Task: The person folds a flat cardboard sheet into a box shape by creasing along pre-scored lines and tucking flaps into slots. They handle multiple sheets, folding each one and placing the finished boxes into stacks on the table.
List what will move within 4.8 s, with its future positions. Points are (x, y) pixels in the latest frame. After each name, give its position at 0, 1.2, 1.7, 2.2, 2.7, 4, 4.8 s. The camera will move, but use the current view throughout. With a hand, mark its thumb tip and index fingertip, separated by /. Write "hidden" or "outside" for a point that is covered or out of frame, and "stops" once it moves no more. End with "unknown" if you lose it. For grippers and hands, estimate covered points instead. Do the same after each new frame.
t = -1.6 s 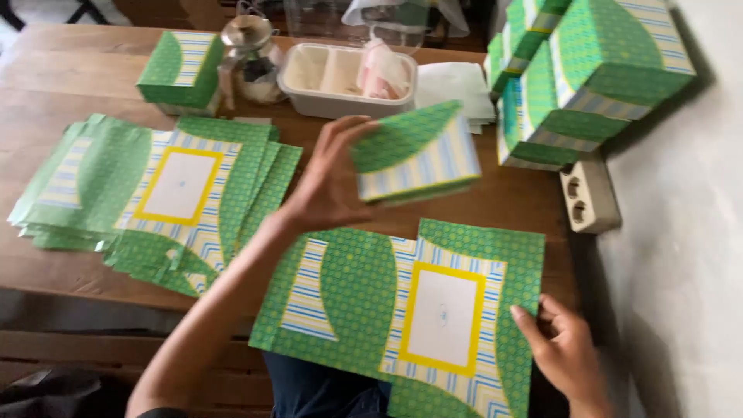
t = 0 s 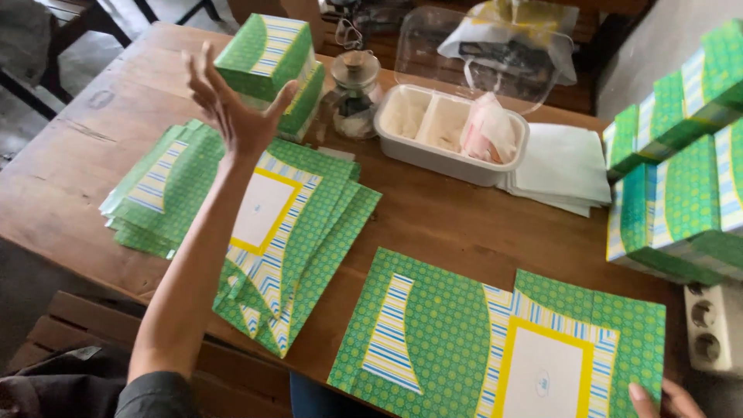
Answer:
flat green cardboard box sheet: hidden (494, 417) (513, 378) (485, 380) (483, 382) (473, 364) (467, 356)
left hand: (293, 85)/(216, 49) outside outside outside/(447, 403) outside/(513, 380) (420, 366)/(409, 303) (547, 407)/(545, 349)

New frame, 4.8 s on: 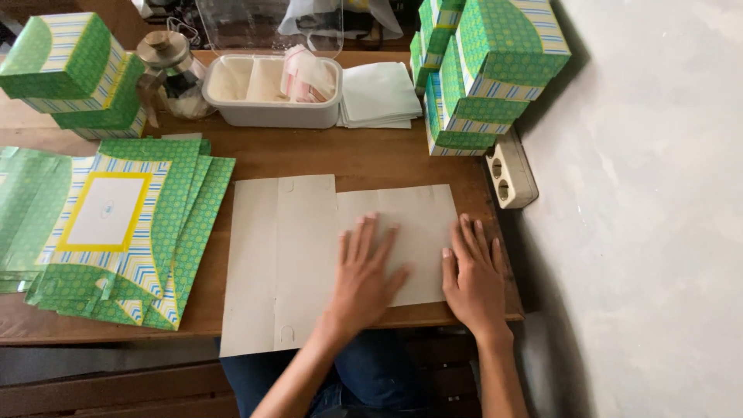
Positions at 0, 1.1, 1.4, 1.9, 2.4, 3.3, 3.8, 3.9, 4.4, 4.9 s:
flat green cardboard box sheet: (341, 255) (319, 257) (325, 259) (322, 260) stops
left hand: (408, 267)/(396, 226) (400, 298)/(388, 237) (418, 338)/(417, 271) (415, 333)/(411, 278) (405, 301)/(414, 269) (415, 288)/(407, 247) (410, 280)/(413, 247) stops
right hand: (444, 250)/(452, 223) (438, 271)/(444, 244) (449, 271)/(456, 247) (460, 267)/(447, 255) (444, 272)/(430, 246) (431, 278)/(421, 267) (435, 281)/(430, 262) (435, 292)/(436, 265) (423, 295)/(436, 264) (418, 263)/(439, 233)

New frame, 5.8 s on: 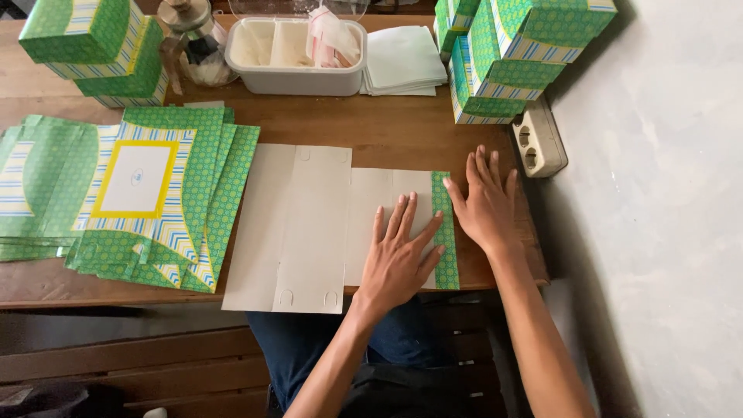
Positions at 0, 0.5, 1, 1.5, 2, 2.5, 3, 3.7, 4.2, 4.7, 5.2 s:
flat green cardboard box sheet: (346, 228) (345, 228) (345, 230) (347, 229) (346, 231) (350, 230) (353, 236) (362, 248) (373, 241) (327, 235) (350, 230)
left hand: (443, 247)/(443, 215) (443, 249)/(441, 217) (443, 250)/(441, 217) (444, 250)/(443, 211) (445, 250)/(432, 199) (447, 253)/(427, 202) (420, 309)/(424, 278) (264, 314)/(273, 307) (151, 309)/(147, 285) (159, 168)/(108, 140) (401, 266)/(433, 222)
right hand: (443, 179)/(470, 158) (451, 248)/(476, 221) (452, 265)/(476, 235) (447, 207)/(468, 180) (447, 195)/(440, 166) (472, 238)/(459, 215) (470, 239)/(469, 216) (487, 266)/(482, 247) (539, 256)/(550, 257) (479, 222)/(481, 211) (456, 216)/(465, 212)

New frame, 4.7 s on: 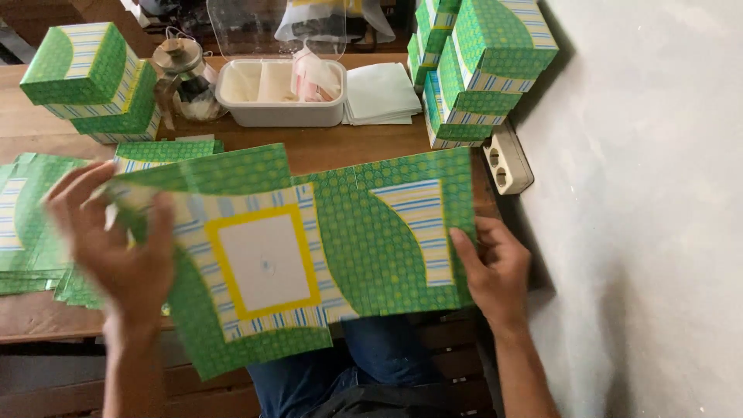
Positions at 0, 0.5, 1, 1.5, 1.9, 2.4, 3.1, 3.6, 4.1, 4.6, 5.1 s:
flat green cardboard box sheet: (316, 250) (339, 248) stops
left hand: (160, 194)/(116, 170) (389, 280)/(416, 237) (427, 268)/(433, 234) (426, 266)/(433, 233) (427, 269)/(432, 220) (427, 263)/(426, 224) stops
right hand: (455, 233)/(457, 223) (437, 230)/(445, 226) (456, 229)/(446, 216) (451, 254)/(453, 224) (429, 264)/(428, 236) (467, 259)/(461, 258) (437, 258)/(456, 259) (430, 225)/(451, 225) (427, 194)/(447, 196) (427, 208)/(449, 201) (443, 275)/(464, 256)

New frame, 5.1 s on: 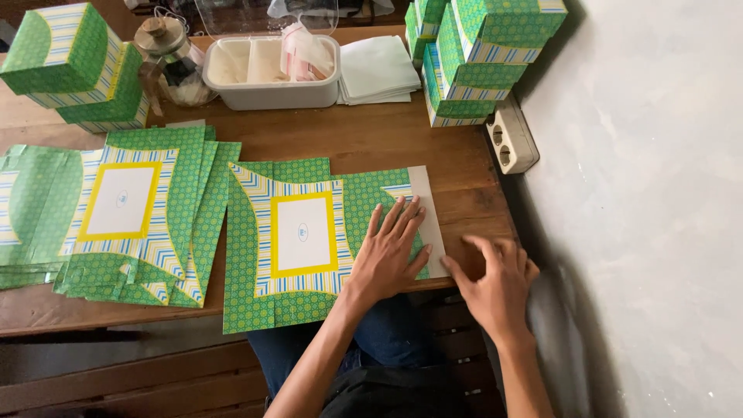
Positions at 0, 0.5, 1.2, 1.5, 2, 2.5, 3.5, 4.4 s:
left hand: (430, 248)/(425, 212) (430, 247)/(424, 209) (431, 249)/(425, 212) (431, 251)/(424, 213) (430, 249)/(423, 212) (432, 250)/(424, 212) (399, 224)/(392, 194) (323, 322)/(309, 303)
right hand: (444, 260)/(466, 241) (450, 267)/(466, 261) (428, 182)/(453, 189) (426, 180)/(449, 181) (439, 256)/(440, 224) (440, 243)/(437, 212) (451, 226)/(447, 214) (452, 244)/(458, 221)

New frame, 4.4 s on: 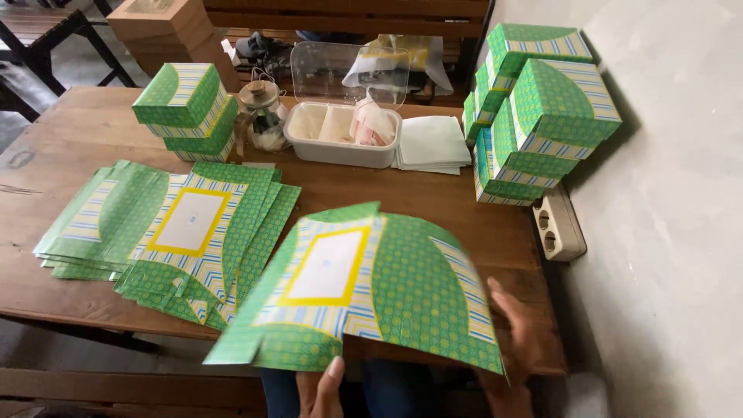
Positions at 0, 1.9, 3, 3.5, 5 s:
flat green cardboard box sheet: (371, 284) (391, 232) (380, 219) (381, 213) (385, 225)
right hand: (484, 319)/(493, 297) (423, 326)/(431, 350) (433, 315)/(425, 322) (434, 307)/(429, 333) (440, 326)/(442, 327)

